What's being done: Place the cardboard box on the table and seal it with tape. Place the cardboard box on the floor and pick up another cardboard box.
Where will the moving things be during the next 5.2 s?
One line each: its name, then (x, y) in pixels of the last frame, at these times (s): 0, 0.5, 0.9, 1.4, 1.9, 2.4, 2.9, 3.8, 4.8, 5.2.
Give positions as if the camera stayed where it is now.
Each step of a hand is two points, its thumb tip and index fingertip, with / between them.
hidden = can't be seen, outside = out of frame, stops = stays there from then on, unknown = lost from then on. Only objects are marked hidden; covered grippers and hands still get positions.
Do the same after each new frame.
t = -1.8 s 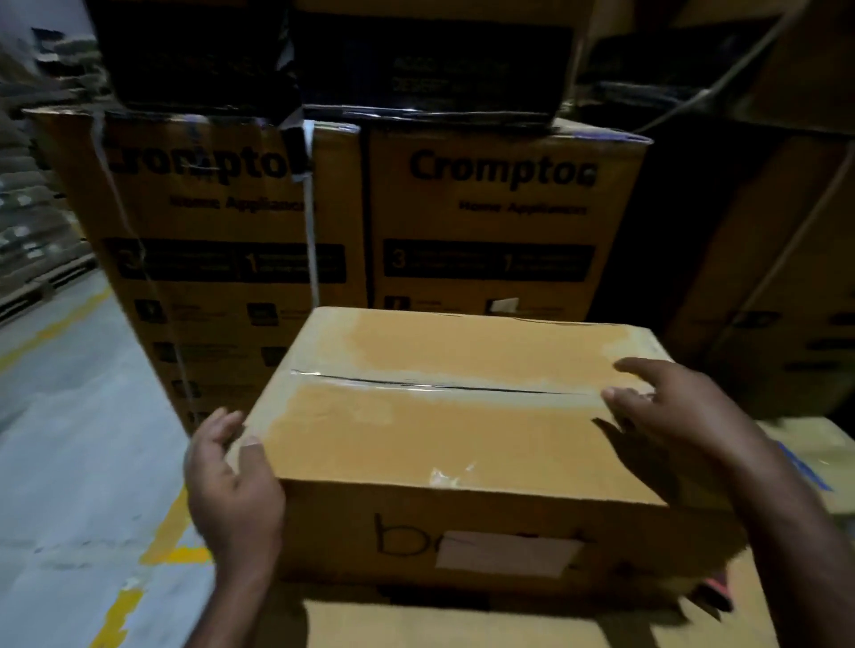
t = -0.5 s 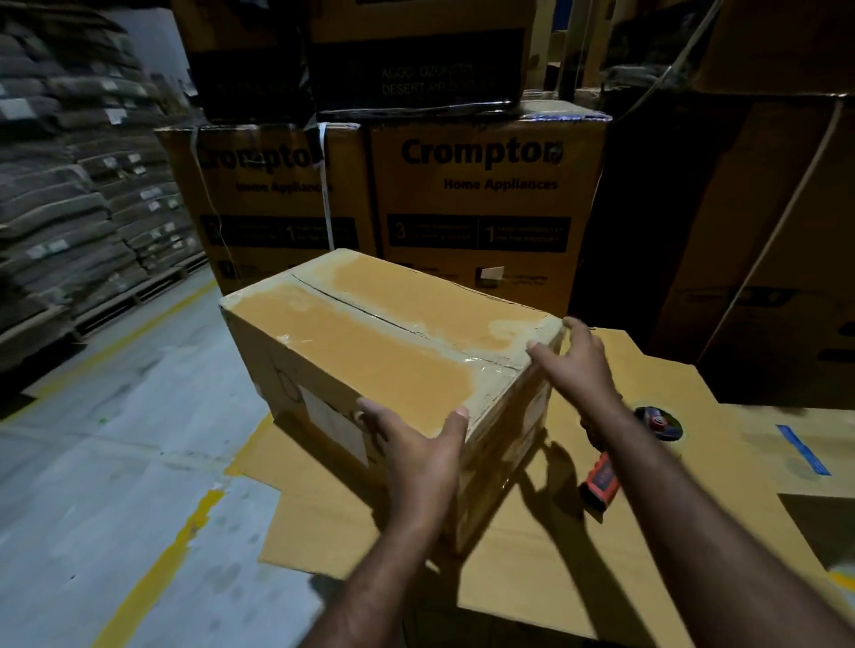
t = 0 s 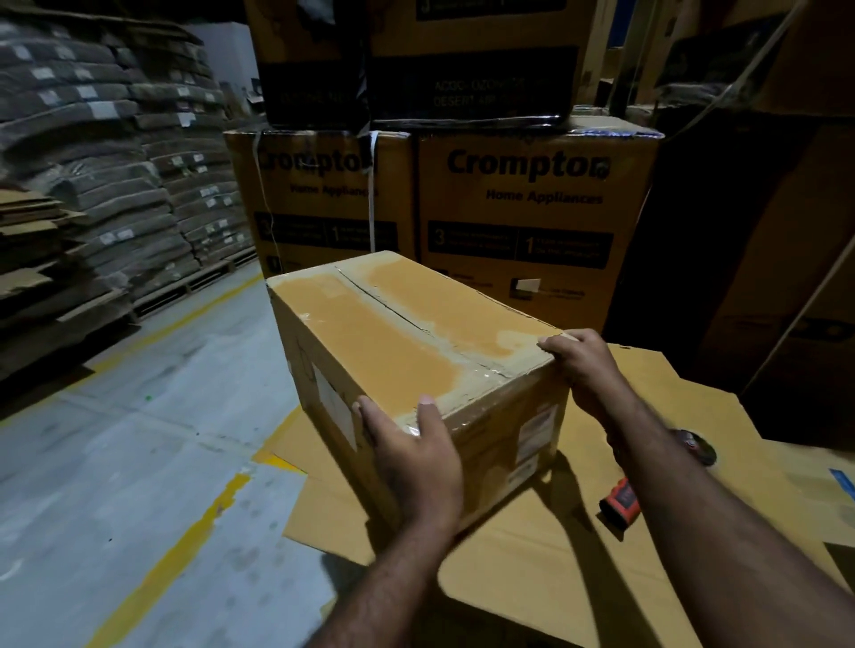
orange-brown cardboard box with white labels: (417, 381) (420, 376) (498, 329) (734, 390) outside outside outside outside outside outside
left hand: (421, 395)/(355, 395) (287, 338)/(271, 308) (336, 277)/(329, 239) (503, 296)/(509, 250) outside outside outside outside outside outside
right hand: (534, 338)/(548, 346) (520, 300)/(544, 310) (638, 269)/(683, 278) outside unknown

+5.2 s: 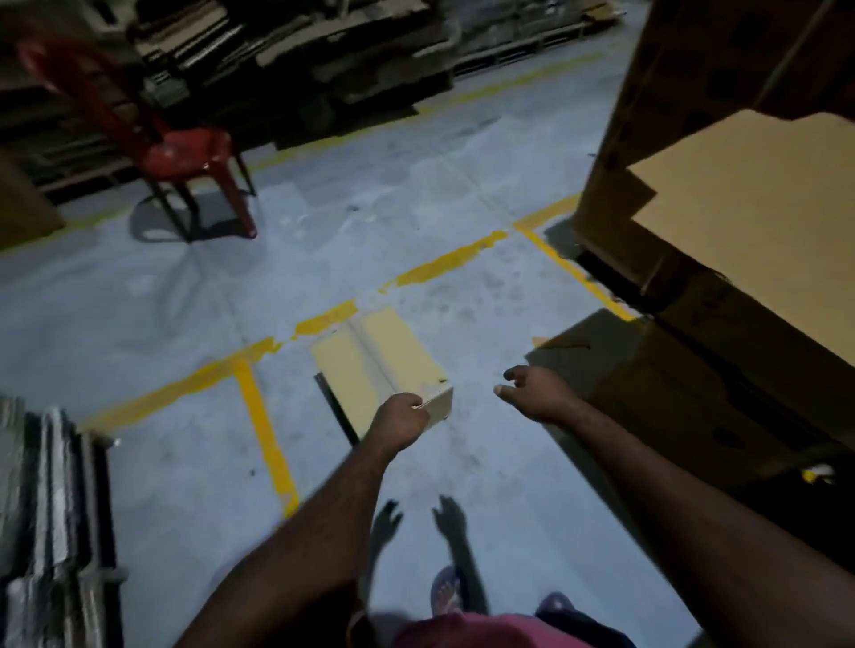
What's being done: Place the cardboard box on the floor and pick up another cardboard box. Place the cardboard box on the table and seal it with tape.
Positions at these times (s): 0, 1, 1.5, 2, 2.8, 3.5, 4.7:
pale yellow cardboard box with torn flap: (381, 371) (373, 357) (375, 362) (386, 318) (427, 76) (774, 8) outside
left hand: (424, 413)/(421, 406) (358, 402)/(351, 411) (373, 406)/(360, 420) (353, 331)/(342, 347) (358, 50)/(352, 44) outside outside
right hand: (494, 388)/(506, 377) (424, 372)/(434, 371) (417, 381)/(440, 374) (420, 313)/(439, 321) (456, 66)/(496, 62) outside outside

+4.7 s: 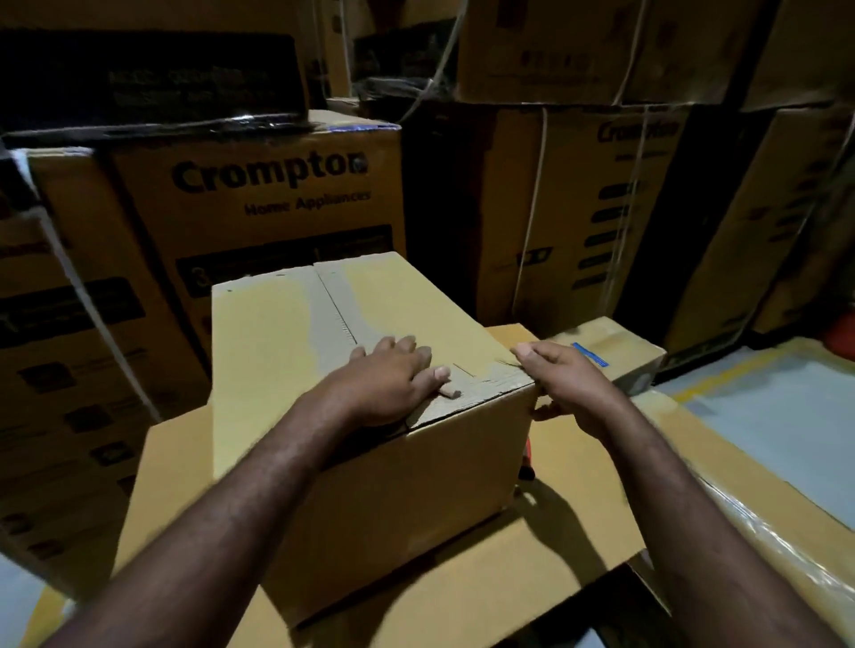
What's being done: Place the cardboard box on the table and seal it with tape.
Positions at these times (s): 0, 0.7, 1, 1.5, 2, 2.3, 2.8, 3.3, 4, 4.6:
pale yellow cardboard box with torn flap: (374, 421) (376, 390) (364, 389) stops
red and black tape dispenser with tape roll: (528, 458) (514, 401) (525, 344) (419, 217) (366, 250) (339, 244) (353, 234) (351, 229) (313, 247) (312, 255)
left hand: (447, 370)/(427, 378) (465, 348)/(444, 331) (407, 351)/(359, 333) (406, 412)/(367, 335) (283, 264)/(291, 291) (267, 228)/(315, 265) (326, 254)/(331, 266) (302, 245)/(311, 254) (292, 250)/(296, 259) (296, 273)/(294, 276)
right hand: (516, 345)/(506, 364) (494, 429)/(495, 430) (520, 357)/(518, 363) (401, 255)/(412, 248) (355, 304)/(375, 273) (339, 312)/(361, 266) (357, 304)/(380, 260) (348, 295)/(377, 250) (324, 298)/(334, 254) (319, 302)/(326, 262)

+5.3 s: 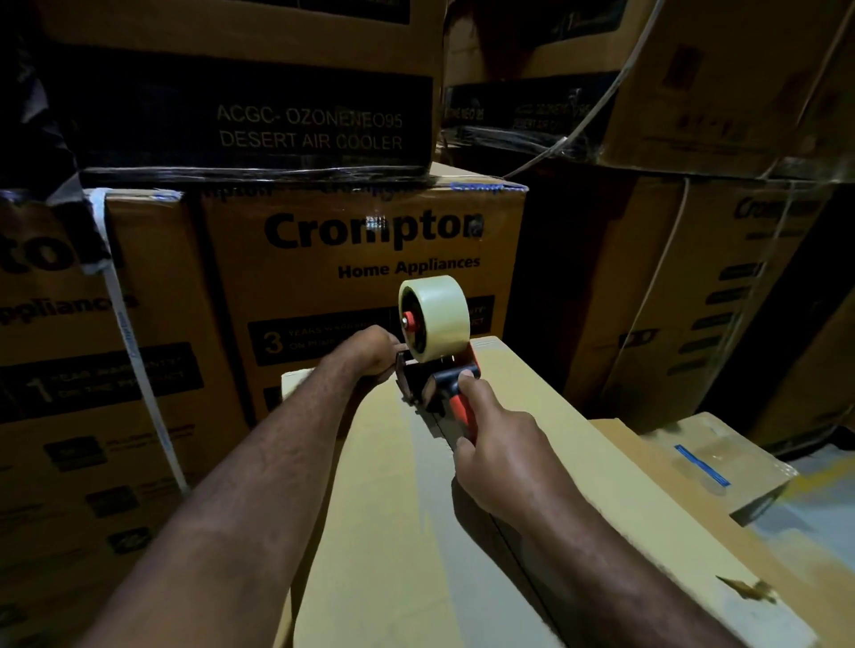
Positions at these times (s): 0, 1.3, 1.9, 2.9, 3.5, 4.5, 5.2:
red and black tape dispenser with tape roll: (438, 358) (565, 553) (641, 640) outside outside outside outside
left hand: (389, 361)/(397, 369) (463, 416)/(451, 375) (532, 507)/(530, 451) outside/(589, 583) outside/(586, 567) outside/(584, 562) outside
right hand: (463, 430)/(462, 365) outside/(611, 585) outside outside unknown

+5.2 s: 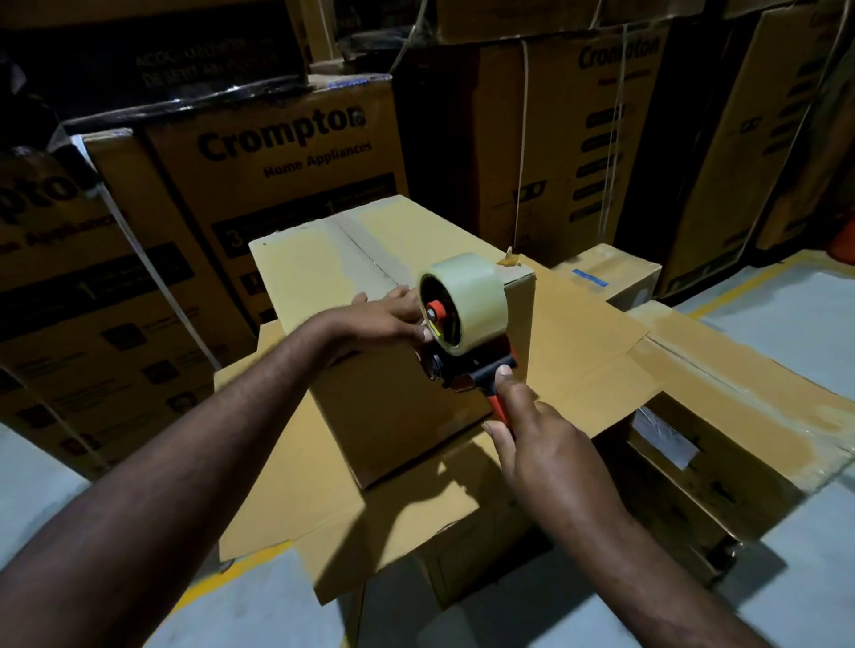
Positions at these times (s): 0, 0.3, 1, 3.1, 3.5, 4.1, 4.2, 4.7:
pale yellow cardboard box with torn flap: (394, 334) (394, 334) (394, 334) (394, 334) (394, 334) (415, 314) (412, 310) (432, 298)
red and black tape dispenser with tape roll: (468, 341) (444, 335) (547, 255) (477, 189) (478, 189) (459, 192) (446, 196) (362, 195)
left hand: (437, 339)/(443, 301) (403, 328)/(411, 312) (438, 314)/(419, 299) unknown
right hand: (485, 415)/(502, 354) (468, 409)/(479, 350) (564, 293)/(569, 263) (480, 226)/(489, 202) (481, 219)/(490, 202) (457, 215)/(465, 196) (446, 217)/(451, 205) (384, 240)/(380, 215)

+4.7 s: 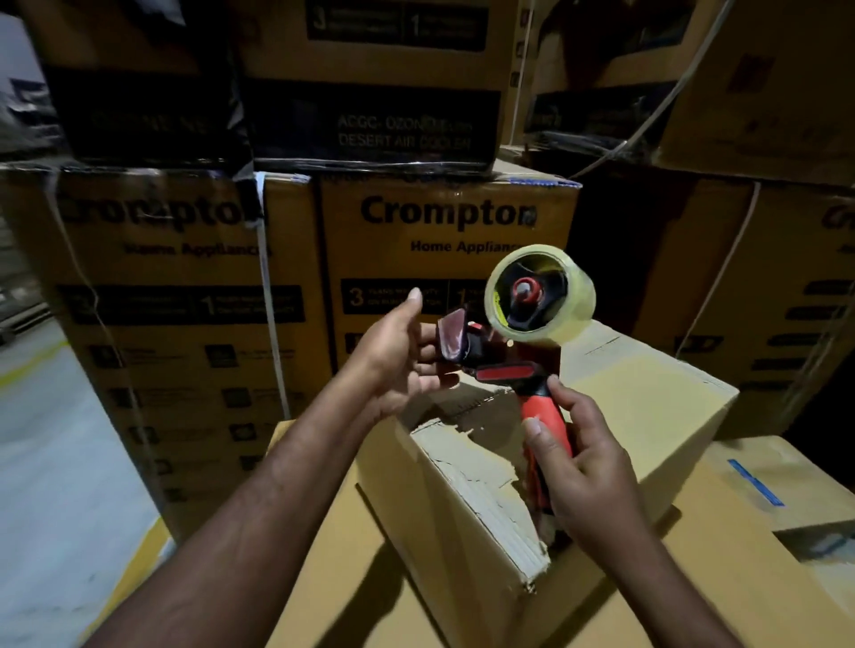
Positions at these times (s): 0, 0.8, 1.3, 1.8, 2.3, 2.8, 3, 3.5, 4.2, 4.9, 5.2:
red and black tape dispenser with tape roll: (524, 350) (433, 332) (440, 306) (437, 292) (395, 336) (404, 349) (404, 348) (391, 356) (399, 362) (375, 363) (365, 366)
left hand: (417, 294)/(460, 343) (361, 332)/(366, 336) (367, 332)/(384, 406) (380, 356)/(391, 361) (341, 349)/(351, 345) (342, 350)/(347, 344) (341, 356)/(352, 356) (368, 361)/(367, 338) (355, 378)/(373, 377) (374, 359)/(384, 354) (377, 361)/(382, 357)
right hand: (533, 425)/(538, 382) (452, 407)/(466, 352) (466, 376)/(473, 324) (476, 376)/(478, 311) (423, 414)/(431, 352) (429, 434)/(436, 374) (432, 432)/(439, 372) (421, 434)/(427, 376) (427, 429)/(432, 374) (405, 436)/(407, 373) (403, 438)/(393, 368)

